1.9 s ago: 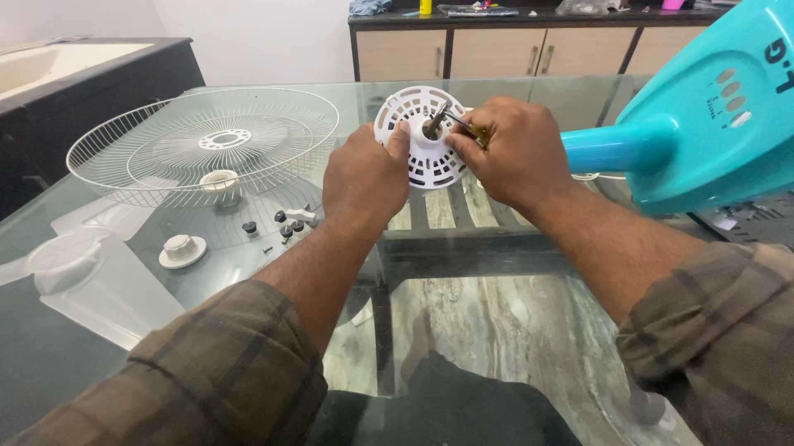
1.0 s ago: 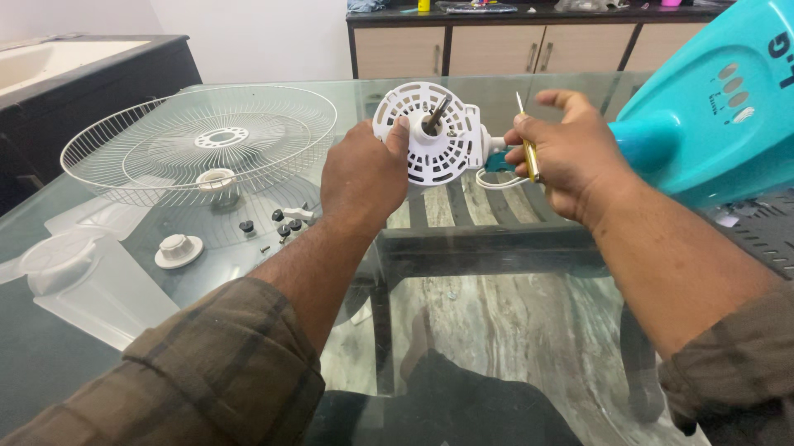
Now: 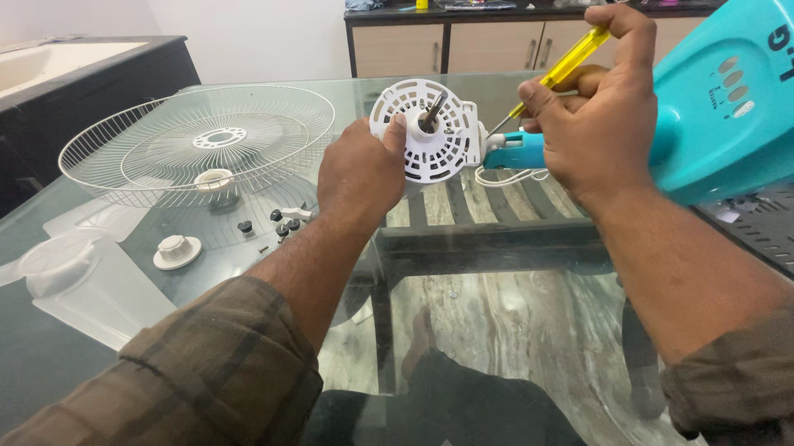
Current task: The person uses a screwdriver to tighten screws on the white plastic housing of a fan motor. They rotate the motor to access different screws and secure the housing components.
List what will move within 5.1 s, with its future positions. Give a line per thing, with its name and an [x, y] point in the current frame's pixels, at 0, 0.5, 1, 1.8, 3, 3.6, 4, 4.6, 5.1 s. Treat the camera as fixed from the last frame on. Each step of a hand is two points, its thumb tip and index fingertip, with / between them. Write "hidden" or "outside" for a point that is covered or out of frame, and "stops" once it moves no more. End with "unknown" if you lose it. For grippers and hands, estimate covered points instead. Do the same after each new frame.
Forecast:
yellow-handled screwdriver: [558, 71] [515, 59] [503, 64] [483, 71] [475, 75] [478, 85] [477, 81] [487, 88] [490, 91]
right hand: [530, 86]/[590, 16] [497, 63]/[544, 5] [483, 70]/[524, 15] [485, 41]/[525, 19] [488, 40]/[495, 34] [479, 54]/[504, 42] [498, 41]/[503, 31] [492, 49]/[517, 38] [502, 47]/[523, 39]

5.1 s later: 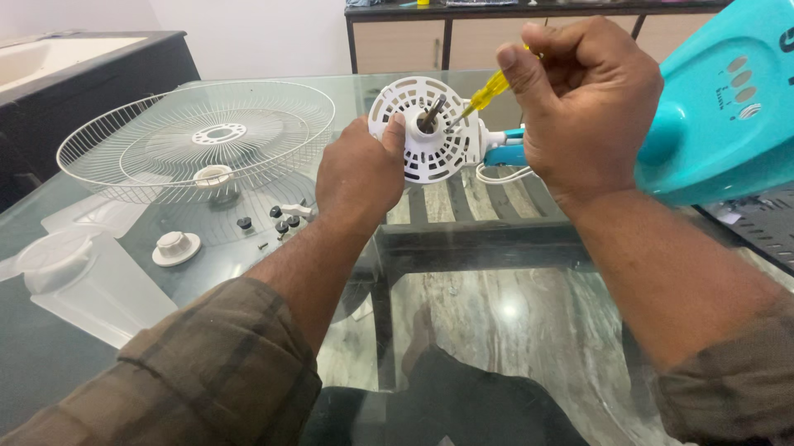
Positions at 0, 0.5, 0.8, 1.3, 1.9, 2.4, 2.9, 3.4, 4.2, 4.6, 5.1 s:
yellow-handled screwdriver: [490, 89] [490, 78] [492, 86] [490, 86] [490, 106] [485, 107] [493, 115] [491, 115] [487, 117] [539, 127] [546, 252]
teal table fan with white motor housing: [422, 130] [419, 128] [420, 131] [418, 128] [419, 133] [418, 132] [418, 132] [419, 138] [420, 142] [420, 143] [420, 149]
left hand: [397, 119]/[377, 140] [393, 117]/[377, 139] [395, 119]/[377, 140] [393, 121]/[377, 141] [395, 120]/[378, 139] [396, 121]/[379, 134] [396, 123]/[379, 140] [395, 130]/[378, 137] [397, 133]/[382, 139] [394, 135]/[374, 131] [395, 157]/[371, 153]
right hand: [503, 44]/[523, 36] [519, 61]/[522, 39] [507, 53]/[526, 39] [510, 80]/[528, 53] [500, 85]/[527, 52] [497, 94]/[512, 62] [498, 85]/[548, 104] [492, 88]/[534, 74] [495, 87]/[544, 88] [603, 81]/[600, 96] [536, 177]/[524, 182]

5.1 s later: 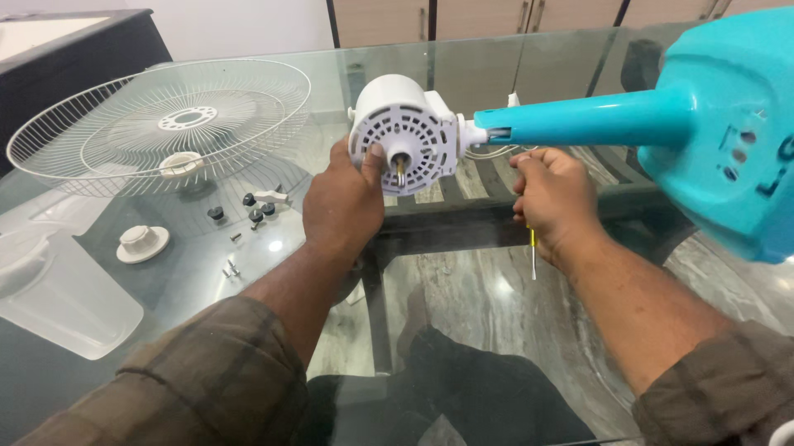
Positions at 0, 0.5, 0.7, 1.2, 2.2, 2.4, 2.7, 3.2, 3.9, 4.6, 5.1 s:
yellow-handled screwdriver: [532, 238] [531, 240] [533, 239] [527, 242] [530, 245] [474, 207] [435, 221] [366, 246] [371, 246] stops
left hand: [377, 145]/[353, 140] [376, 149]/[355, 163] [381, 153]/[356, 175] [382, 163]/[356, 179] [273, 225]/[226, 212] [270, 227]/[242, 219] [258, 230]/[248, 228] [254, 230]/[254, 230] [278, 231]/[270, 219] [286, 226]/[260, 210] [294, 230]/[274, 215]
right hand: [522, 161]/[510, 167] [510, 160]/[499, 168] [506, 162]/[503, 173] [489, 174]/[496, 178] [479, 173]/[489, 172] [438, 212]/[458, 214] [373, 259]/[383, 252] [351, 259]/[361, 250] [352, 260]/[365, 252] stops

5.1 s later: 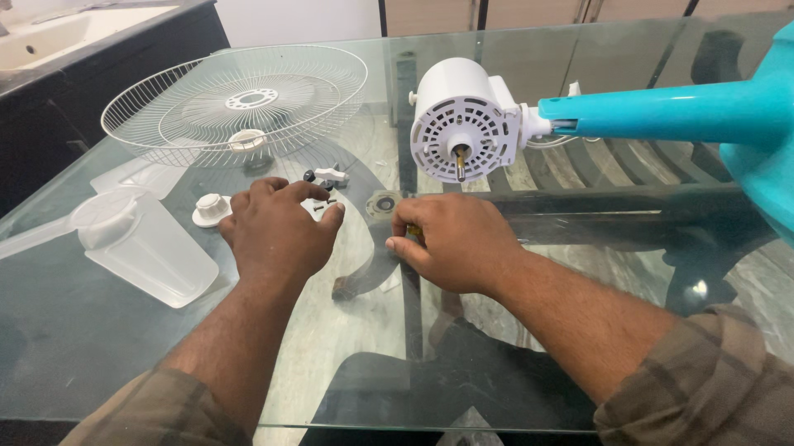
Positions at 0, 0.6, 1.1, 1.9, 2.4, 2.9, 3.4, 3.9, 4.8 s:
yellow-handled screwdriver: [414, 233] [415, 233] [451, 213] [485, 194] [472, 203] [492, 198] [499, 198] [495, 201] [602, 146]
teal table fan with white motor housing: [462, 124] [462, 124] [462, 124] [465, 120] [463, 122] [473, 129] [479, 129] stops
small metal screw: [331, 202] [340, 204] [415, 196] [455, 181] [442, 194] [454, 172] [456, 165] [452, 172] hidden
left hand: [336, 214]/[318, 198] [334, 212]/[329, 206] [414, 203]/[412, 203] [425, 141]/[402, 135] [428, 155]/[406, 138] [457, 183]/[410, 131] [470, 201]/[429, 101] [458, 190]/[423, 93] [461, 197]/[425, 96]
right hand: [394, 247]/[408, 243] [394, 249]/[407, 241] [421, 210]/[418, 193] [448, 184]/[461, 177] [439, 198]/[448, 189] [451, 180]/[464, 169] [457, 170]/[472, 167] [455, 175]/[465, 173] [590, 110]/[590, 123]

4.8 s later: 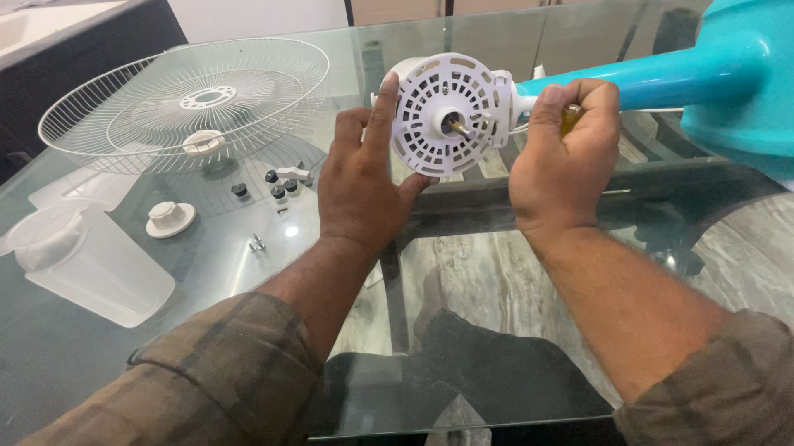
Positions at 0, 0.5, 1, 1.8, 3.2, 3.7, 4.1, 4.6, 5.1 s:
yellow-handled screwdriver: [568, 120] [492, 198] [487, 186] [482, 188] [483, 195] [477, 201] [457, 198] [480, 192] [476, 193]
teal table fan with white motor housing: [447, 114] [443, 104] [429, 88] [433, 72] [427, 69] [431, 73] stops
left hand: [434, 181]/[389, 77] [428, 174]/[378, 90] [413, 160]/[364, 107] [418, 165]/[383, 104] [361, 116]/[397, 122] [367, 116]/[400, 125] stops
right hand: [555, 83]/[555, 97] [509, 131]/[486, 132] [503, 116]/[483, 123] [503, 117]/[475, 111] [484, 122]/[475, 129] [461, 133]/[459, 132] [442, 130]/[444, 122] [465, 129]/[465, 119] [468, 124]/[453, 119]

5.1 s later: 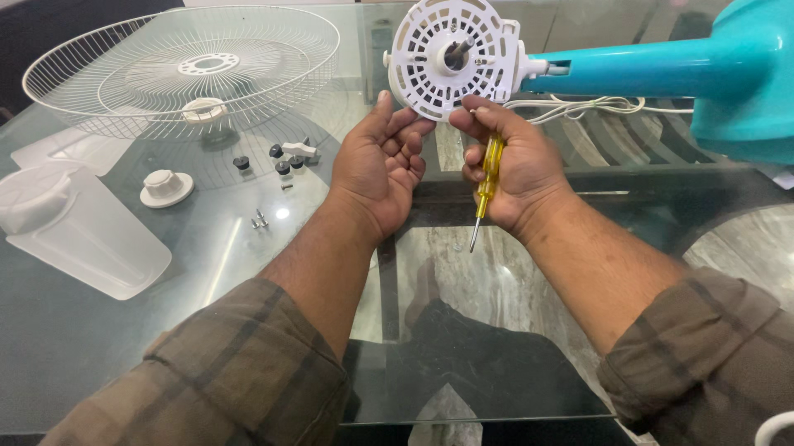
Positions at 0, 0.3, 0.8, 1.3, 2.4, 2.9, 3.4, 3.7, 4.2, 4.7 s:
yellow-handled screwdriver: [488, 183] [479, 190] [474, 190] [469, 191] [470, 189] [476, 192] [473, 194] [477, 192] [473, 193] [470, 196]
teal table fan with white motor housing: [452, 59] [456, 62] [467, 65] [467, 67] [465, 68] [465, 66] [466, 68] [468, 66] [464, 65] [461, 73]
left hand: [383, 93]/[417, 110] [389, 94]/[419, 113] [404, 94]/[424, 118] [407, 97]/[425, 119] [409, 98]/[427, 119] [406, 98]/[426, 122] [414, 99]/[430, 120] [417, 98]/[433, 118] [426, 106]/[427, 122] [443, 112]/[430, 129]
right hand: [485, 111]/[469, 105] [477, 109]/[477, 104] [465, 106]/[469, 106] [458, 106]/[464, 111] [466, 107]/[492, 116] [466, 105]/[483, 113] [466, 101]/[481, 114] [466, 104]/[486, 113] [465, 104]/[484, 112] [460, 108]/[477, 118]

